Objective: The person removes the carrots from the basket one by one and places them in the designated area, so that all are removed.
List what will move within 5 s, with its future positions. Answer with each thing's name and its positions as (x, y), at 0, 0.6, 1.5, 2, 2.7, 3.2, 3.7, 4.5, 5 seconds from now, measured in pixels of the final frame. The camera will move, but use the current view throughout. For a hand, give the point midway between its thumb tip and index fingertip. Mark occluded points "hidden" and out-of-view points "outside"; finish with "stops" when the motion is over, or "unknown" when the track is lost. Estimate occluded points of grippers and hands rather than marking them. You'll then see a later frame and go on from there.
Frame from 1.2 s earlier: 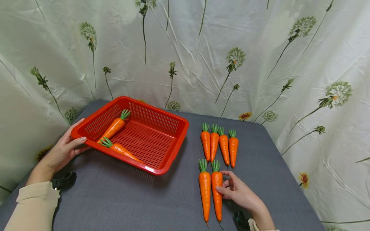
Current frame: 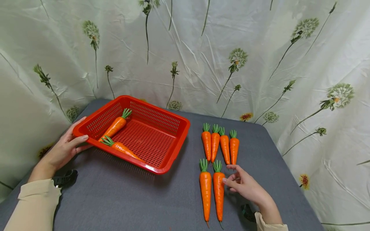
right hand: (223, 174) (216, 154) (170, 128) (148, 121) (125, 120) (116, 130) (113, 140) (112, 146) (115, 148)

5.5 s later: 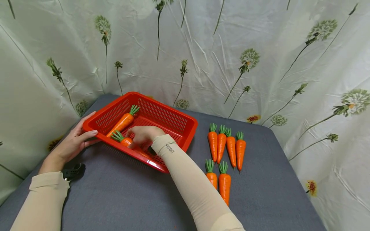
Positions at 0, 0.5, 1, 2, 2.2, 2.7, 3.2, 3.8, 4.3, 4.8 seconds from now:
orange carrot with green top: (132, 146) (136, 143) (142, 139) (155, 132) (158, 132) (163, 128) (166, 126) (172, 126) (179, 131) (185, 135)
right hand: (123, 145) (126, 140) (131, 134) (145, 126) (148, 126) (156, 122) (159, 118) (166, 117) (172, 121) (179, 125)

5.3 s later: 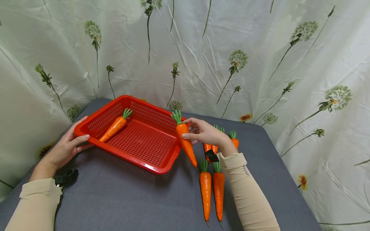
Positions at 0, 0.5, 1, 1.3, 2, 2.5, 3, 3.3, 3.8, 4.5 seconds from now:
orange carrot with green top: (186, 140) (196, 146) (206, 152) (211, 156) (222, 168) (227, 176) (230, 181) (233, 184) (233, 189) (233, 193)
right hand: (180, 130) (191, 136) (202, 142) (208, 146) (220, 157) (225, 163) (229, 169) (231, 172) (231, 177) (231, 182)

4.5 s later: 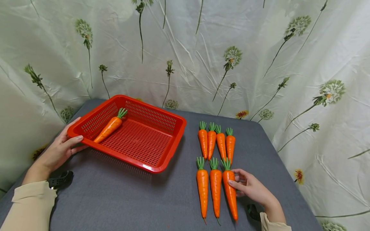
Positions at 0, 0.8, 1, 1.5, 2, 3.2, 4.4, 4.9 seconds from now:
orange carrot with green top: (230, 190) (228, 193) (226, 192) (226, 191) (226, 191) (217, 188) stops
right hand: (228, 179) (226, 181) (225, 180) (226, 179) (228, 178) (217, 152) (160, 120) (141, 116)

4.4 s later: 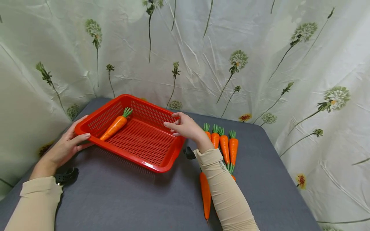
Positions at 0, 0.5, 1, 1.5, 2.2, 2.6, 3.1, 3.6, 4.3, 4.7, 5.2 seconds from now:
orange carrot with green top: (117, 126) (117, 126) (117, 126) (117, 126) (117, 126) (114, 127) (113, 126) (112, 125) (117, 123) (124, 121) (135, 121)
right hand: (165, 120) (147, 116) (138, 121) (129, 124) (111, 126) (113, 124) (113, 123) (111, 122) (114, 120) (121, 117) (133, 114)

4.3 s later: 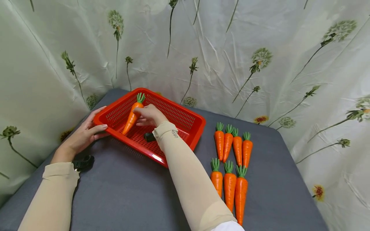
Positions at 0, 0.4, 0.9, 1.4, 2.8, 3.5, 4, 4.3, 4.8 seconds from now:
orange carrot with green top: (134, 116) (141, 115) (151, 116) (158, 116) (187, 124) (204, 132) (213, 143) (216, 151) (226, 162)
right hand: (131, 113) (138, 111) (149, 108) (157, 109) (187, 115) (205, 123) (215, 133) (218, 141) (226, 151)

